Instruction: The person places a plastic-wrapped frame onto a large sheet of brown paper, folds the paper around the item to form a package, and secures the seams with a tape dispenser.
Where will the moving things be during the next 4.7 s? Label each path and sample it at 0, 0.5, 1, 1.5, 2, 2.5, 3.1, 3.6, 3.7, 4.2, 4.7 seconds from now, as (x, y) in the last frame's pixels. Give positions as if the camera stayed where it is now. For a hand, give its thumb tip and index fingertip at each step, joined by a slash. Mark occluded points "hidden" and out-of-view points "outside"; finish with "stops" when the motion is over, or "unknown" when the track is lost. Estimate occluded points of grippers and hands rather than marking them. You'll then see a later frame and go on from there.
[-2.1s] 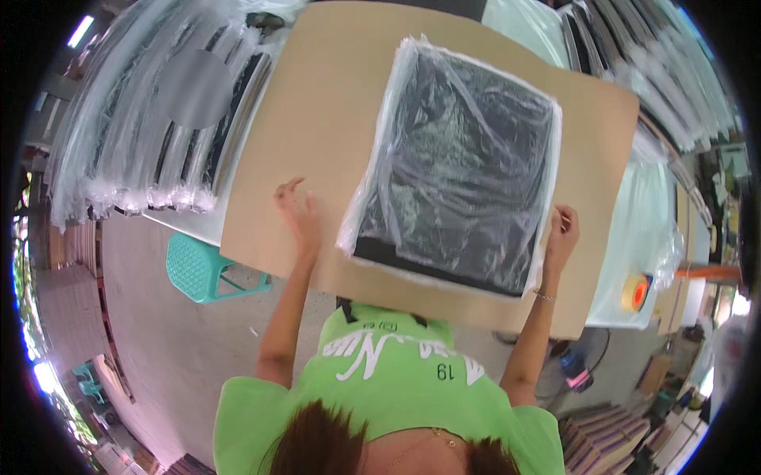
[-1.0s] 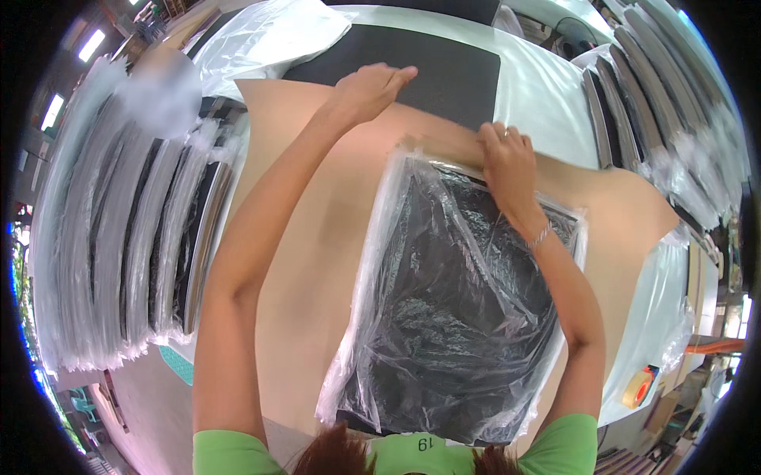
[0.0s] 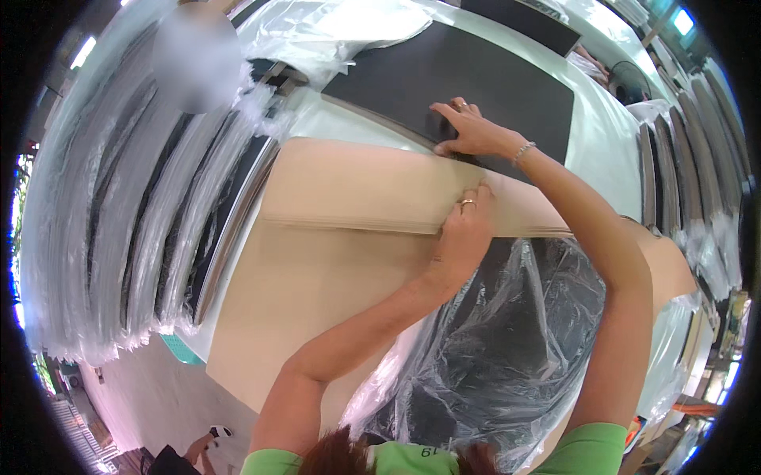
large brown paper sheet: (369, 261) (369, 271) (368, 274) (366, 271) (388, 280) (382, 276) (351, 292) (354, 302) (340, 296) (348, 319) (348, 319)
stack of black panels: (458, 89) (411, 97) (408, 101) (419, 79) outside stops
left hand: (474, 213)/(482, 183) (491, 218)/(485, 189) (494, 220)/(485, 192) (508, 227)/(489, 187) (465, 138)/(474, 107) (297, 283)/(289, 259) (238, 355)/(242, 347) (247, 341)/(240, 333) (237, 345)/(225, 336) (364, 358)/(353, 330) (385, 363)/(371, 347)
right hand: (447, 154)/(434, 109) (444, 147)/(424, 104) (444, 148)/(423, 101) (477, 126)/(451, 81) (526, 99)/(518, 70) (576, 419)/(588, 408) (529, 463)/(531, 456) (535, 449)/(541, 445) (531, 450)/(535, 445) (546, 413)/(541, 406) (537, 402)/(534, 402)

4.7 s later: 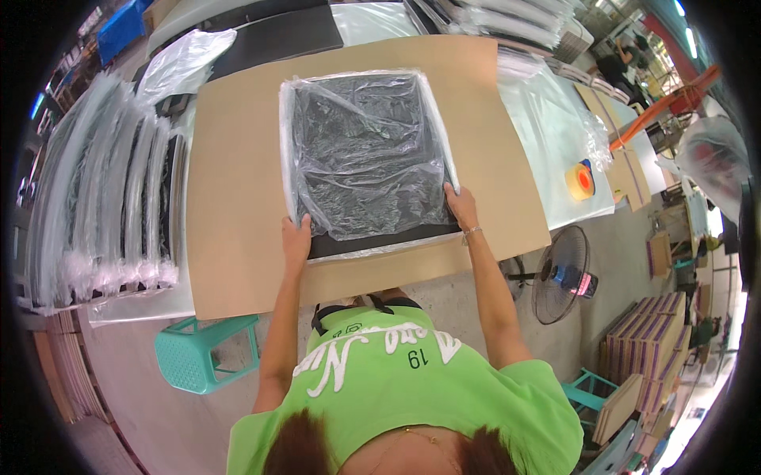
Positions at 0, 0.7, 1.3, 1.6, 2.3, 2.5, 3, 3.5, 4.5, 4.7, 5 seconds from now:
plastic-wrapped black frame: (369, 160) (372, 159) (365, 154) (365, 150) (363, 154) (367, 151) (368, 149) (360, 154) (344, 162) (342, 163) (334, 166)
large brown paper sheet: (256, 178) (256, 178) (256, 178) (256, 178) (256, 178) (256, 178) (256, 178) (471, 156) (471, 163) stops
orange and blue tape dispenser: (580, 180) (580, 180) (580, 180) (580, 180) (580, 180) (580, 180) (580, 180) (580, 180) (584, 180) (582, 187) (559, 182)
left hand: (304, 213)/(294, 218) (304, 214)/(302, 221) (298, 206)/(297, 209) (297, 196)/(298, 203) (299, 195)/(303, 198) (303, 193)/(304, 200) (300, 193)/(298, 198) (265, 214)/(274, 212) (257, 253)/(254, 244) (257, 260)/(255, 250) (250, 265)/(248, 256)
right hand: (445, 184)/(452, 193) (447, 182)/(439, 190) (443, 174)/(436, 180) (439, 166)/(433, 173) (440, 164)/(437, 172) (444, 166)/(442, 173) (442, 167)/(453, 180) (513, 170)/(527, 166) (560, 179)/(576, 173) (564, 195)/(583, 189) (545, 197)/(558, 188)

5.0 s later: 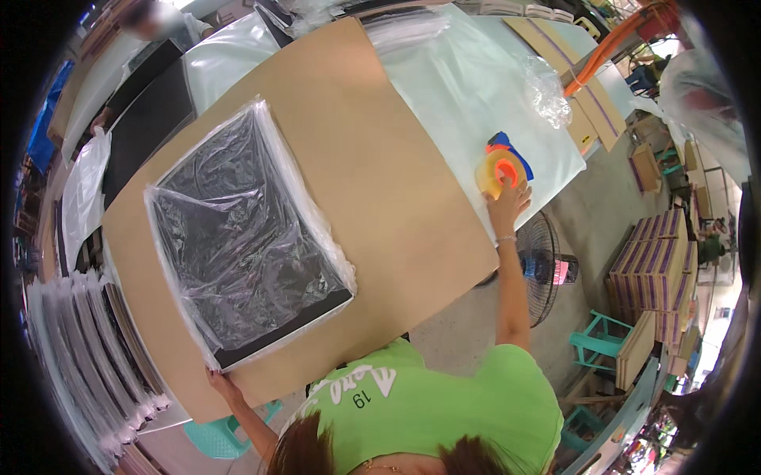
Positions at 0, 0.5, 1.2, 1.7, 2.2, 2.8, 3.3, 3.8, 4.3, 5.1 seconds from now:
plastic-wrapped black frame: (246, 234) (250, 229) (255, 229) (254, 230) (251, 230) (254, 230) (255, 233) (230, 250) (221, 256) (197, 261)
large brown paper sheet: (369, 196) (364, 195) (368, 191) (368, 194) (367, 199) (352, 193) (364, 191) (217, 279) (237, 225) (237, 225)
left hand: (213, 365)/(208, 356) (216, 363)/(211, 355) (218, 360)/(214, 352) (218, 359)/(213, 352) (217, 359)/(214, 353) (220, 361)/(216, 353) (203, 336)/(202, 327) (185, 296)/(187, 285) (205, 273)/(184, 261) (213, 281)/(192, 258)
right hand: (489, 191)/(504, 175) (433, 170)/(447, 159) (438, 170)/(446, 155) (437, 167)/(449, 152) (441, 152)/(445, 145) (439, 140)/(440, 125) (420, 124)/(429, 120) (222, 234)/(234, 231) (258, 253)/(263, 241) (229, 271)/(222, 258)

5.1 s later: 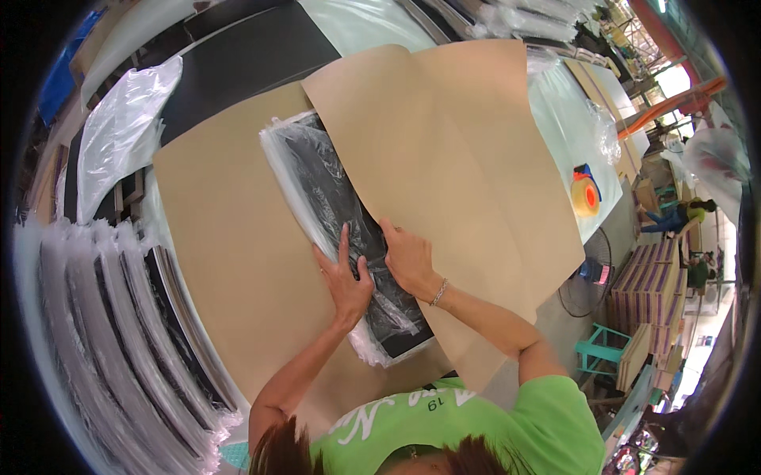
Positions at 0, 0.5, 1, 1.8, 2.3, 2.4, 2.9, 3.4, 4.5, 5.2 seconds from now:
plastic-wrapped black frame: (347, 232) (345, 234) (343, 233) (326, 232) (319, 222) (317, 219) (317, 221) (319, 214) (314, 218) (314, 217)
large brown paper sheet: (422, 196) (416, 201) (427, 210) (423, 221) (407, 204) (404, 198) (403, 200) (405, 193) (403, 195) (400, 206)
left hand: (362, 259)/(347, 226) (362, 260)/(348, 227) (373, 230)/(336, 214) (355, 221)/(303, 208) (353, 233)/(307, 223) (354, 234)/(307, 224) (355, 238)/(309, 228) (357, 235)/(311, 225) (353, 237)/(307, 228) (349, 233)/(304, 223)
right hand: (394, 247)/(389, 231) (388, 238)/(384, 229) (384, 238)/(382, 228) (480, 198)/(481, 175) (422, 112)/(417, 99) (396, 74)/(393, 61) (383, 43)/(379, 53) (386, 43)/(385, 56) (399, 80)/(407, 63) (389, 85)/(397, 67)

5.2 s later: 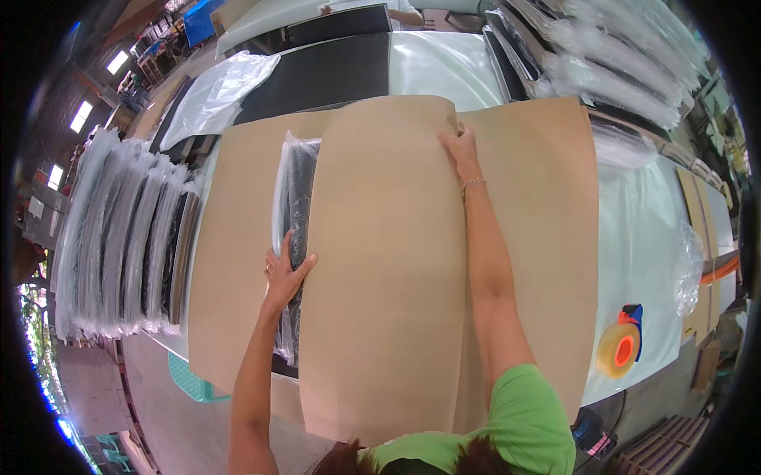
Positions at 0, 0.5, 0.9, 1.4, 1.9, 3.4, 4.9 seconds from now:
plastic-wrapped black frame: (294, 232) (301, 229) (298, 232) (296, 232) (297, 236) (301, 242) (302, 267)
large brown paper sheet: (386, 261) (392, 261) (391, 266) (387, 276) (389, 280) (372, 284) (372, 302)
left hand: (314, 259)/(288, 232) (320, 256)/(294, 229) (320, 256)/(294, 229) (318, 257)/(292, 229) (319, 256)/(295, 228) (338, 250)/(309, 221) (178, 318)/(177, 311)
right hand: (433, 136)/(457, 121) (447, 119)/(476, 115) (449, 139)/(467, 131) (454, 364)/(470, 338) (459, 175)/(466, 162) (380, 254)/(390, 223) (374, 252)/(384, 219)

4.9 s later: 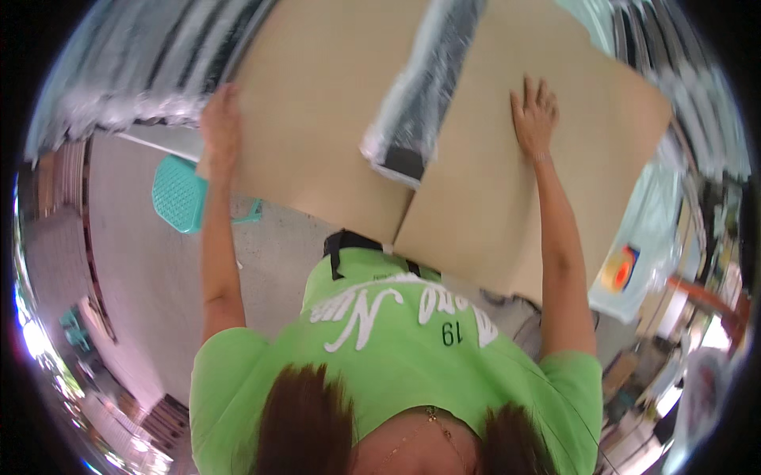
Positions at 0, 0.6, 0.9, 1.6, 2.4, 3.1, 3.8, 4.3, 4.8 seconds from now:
large brown paper sheet: (482, 137) (483, 135) (481, 129) (478, 129) (480, 130) (483, 123) (475, 118) (486, 106) (483, 113)
left hand: (233, 93)/(233, 86) (244, 85)/(239, 85) (245, 101)/(243, 84) (251, 84)/(248, 85) (261, 87)/(247, 76) (295, 33)/(283, 39) (523, 120)/(513, 115) (535, 103)/(517, 111) (537, 110)/(521, 120)

